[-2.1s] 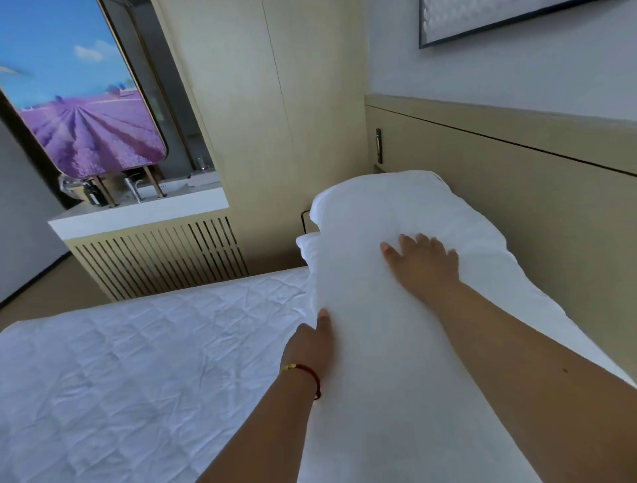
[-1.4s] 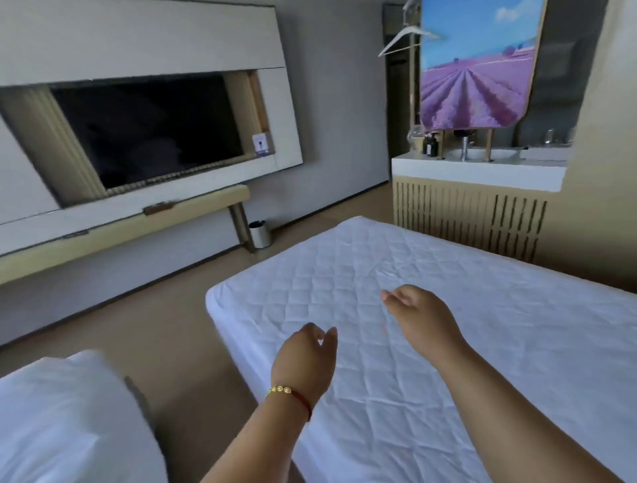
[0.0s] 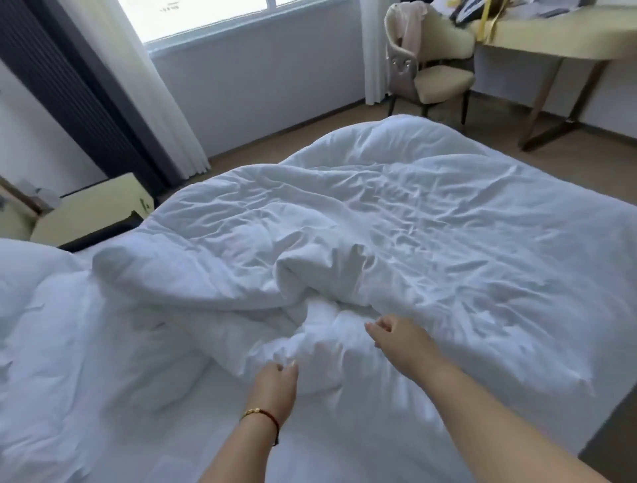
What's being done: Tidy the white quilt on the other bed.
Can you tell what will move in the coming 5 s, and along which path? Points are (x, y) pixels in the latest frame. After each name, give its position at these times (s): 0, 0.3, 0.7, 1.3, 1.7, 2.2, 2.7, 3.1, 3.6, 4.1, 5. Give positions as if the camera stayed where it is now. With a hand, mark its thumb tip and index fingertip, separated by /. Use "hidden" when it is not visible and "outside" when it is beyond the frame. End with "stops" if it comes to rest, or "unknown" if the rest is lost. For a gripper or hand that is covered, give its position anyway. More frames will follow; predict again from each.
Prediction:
white quilt: (368, 249) (368, 249) (368, 249) (244, 268) (229, 275) (203, 294) (203, 292) (155, 319) outside (107, 349) (236, 374)
left hand: (292, 361)/(287, 386) (225, 387)/(223, 398) (131, 378)/(134, 394) (88, 375)/(111, 381) (95, 386)/(104, 380) (12, 433)/(53, 424) (103, 435)/(110, 453) (19, 462)/(26, 461) outside outside outside/(232, 480)
right hand: (367, 321)/(376, 342) (273, 353)/(282, 364) (201, 358)/(220, 345) (176, 372)/(184, 375) (141, 388)/(146, 395) (103, 418)/(119, 465) (98, 373)/(129, 354) (87, 357)/(105, 359) outside (7, 390)/(14, 417) outside/(263, 468)

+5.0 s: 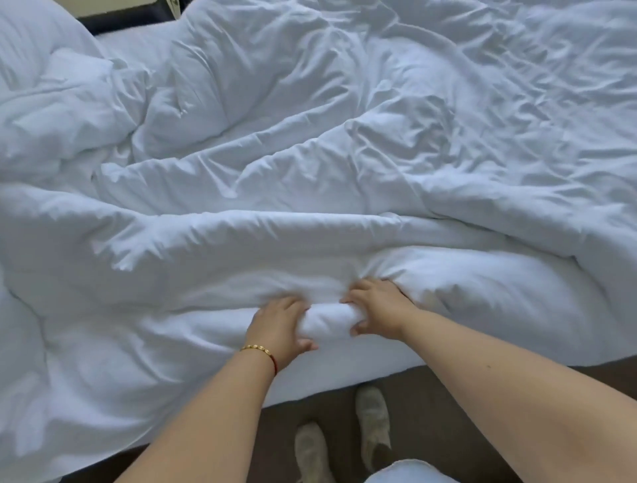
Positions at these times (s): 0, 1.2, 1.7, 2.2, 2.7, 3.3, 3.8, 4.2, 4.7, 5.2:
white quilt: (338, 199) (369, 152) (369, 152) (369, 152) (369, 152) outside outside outside outside outside
left hand: (319, 339)/(309, 303) (411, 306)/(402, 332) outside outside outside outside outside outside outside outside
right hand: (348, 331)/(342, 300) (497, 347)/(484, 370) outside outside outside outside outside outside outside outside

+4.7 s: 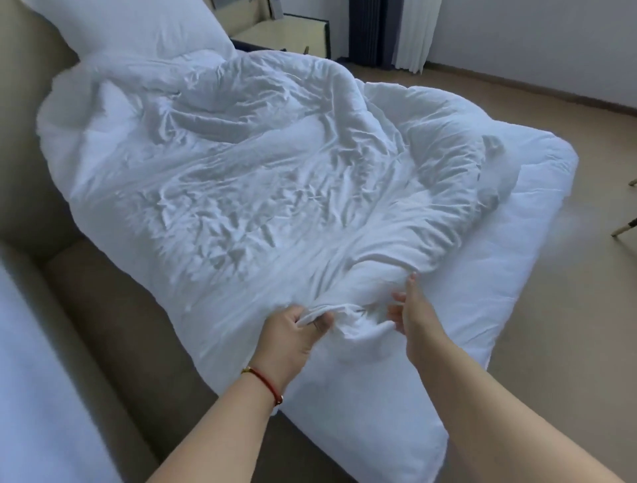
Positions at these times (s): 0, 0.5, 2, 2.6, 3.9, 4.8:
white quilt: (279, 189) (325, 223) (390, 176) (363, 195) (447, 241) (418, 280)
left hand: (338, 310)/(308, 335) (381, 375)/(340, 343) (374, 292)/(376, 288) (385, 349)/(393, 340) outside outside
right hand: (412, 271)/(385, 293) (464, 269)/(415, 269) (450, 250)/(449, 225) (392, 290)/(398, 313) (497, 320)/(496, 311) (501, 352)/(506, 334)

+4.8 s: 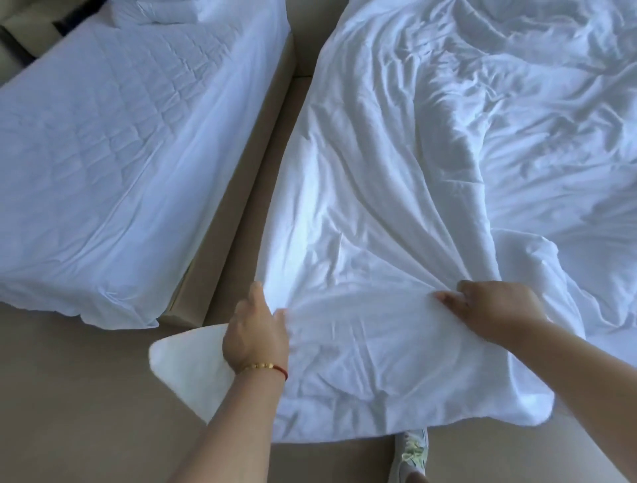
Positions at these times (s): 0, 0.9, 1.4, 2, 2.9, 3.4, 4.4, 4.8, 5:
white quilt: (448, 189) (532, 172) outside outside outside outside outside outside outside
left hand: (280, 307)/(257, 284) (556, 260)/(537, 254) outside outside outside outside outside outside outside
right hand: (440, 289)/(468, 303) outside outside outside outside outside outside outside outside

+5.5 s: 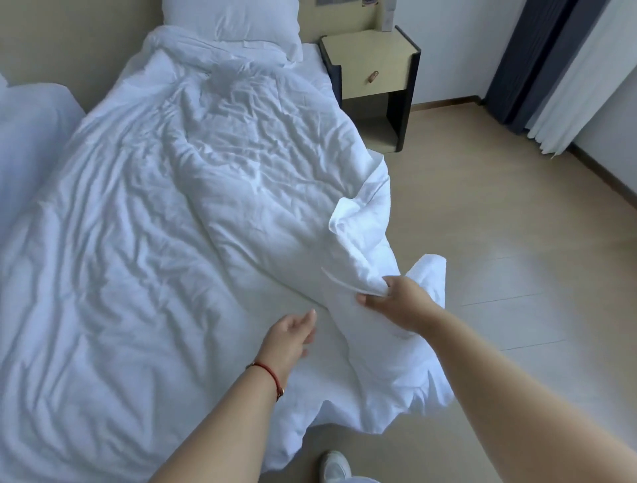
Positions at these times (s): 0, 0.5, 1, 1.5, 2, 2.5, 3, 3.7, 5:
white quilt: (209, 249) (303, 340) (184, 251) (184, 251) (184, 251) (184, 251) (184, 251) (184, 251) (253, 38)
left hand: (316, 310)/(314, 325) (342, 389)/(353, 422) (401, 347)/(415, 371) (470, 221)/(472, 243) (434, 158)/(436, 167) (362, 108)/(364, 118) (345, 56)/(344, 66) (287, 53)/(278, 63) (288, 59)/(291, 54)
right hand: (357, 296)/(380, 305) (620, 340)/(636, 350) (554, 336)/(559, 328) (569, 229)/(578, 236) (490, 136)/(496, 142) (419, 69)/(423, 76) (373, 30)/(378, 38) (297, 47)/(302, 54) outside

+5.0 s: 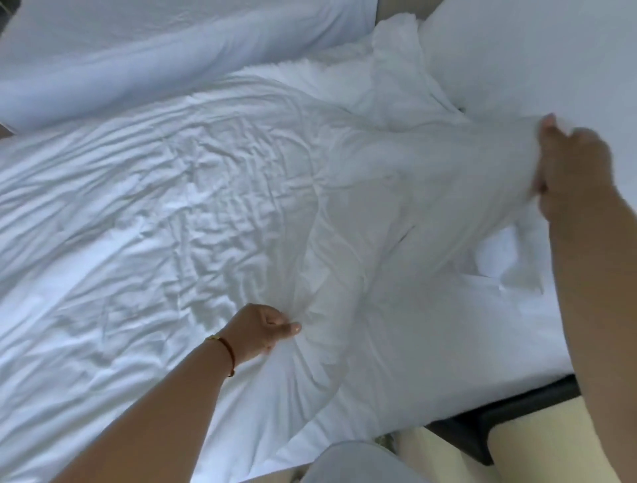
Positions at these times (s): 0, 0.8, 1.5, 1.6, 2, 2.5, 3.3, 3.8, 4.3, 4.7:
white quilt: (229, 239) (240, 253) (249, 270) (247, 269) (210, 275) (155, 315) (119, 379) (173, 330) (241, 237) (280, 211)
left hand: (300, 326)/(281, 338) (345, 290)/(328, 299) (366, 310)/(361, 312) (360, 323)/(352, 315) (315, 371)/(318, 363) (250, 481)/(242, 424) outside (295, 379)/(298, 392) (414, 218)/(390, 223) (418, 248)/(390, 255)
right hand: (545, 111)/(532, 141) (412, 279)/(412, 288) (432, 268)/(440, 241) (446, 287)/(474, 267) (416, 380)/(444, 403) outside/(280, 416) (313, 458)/(331, 456) (380, 319)/(396, 305) (386, 302)/(383, 285) (466, 274)/(498, 279)

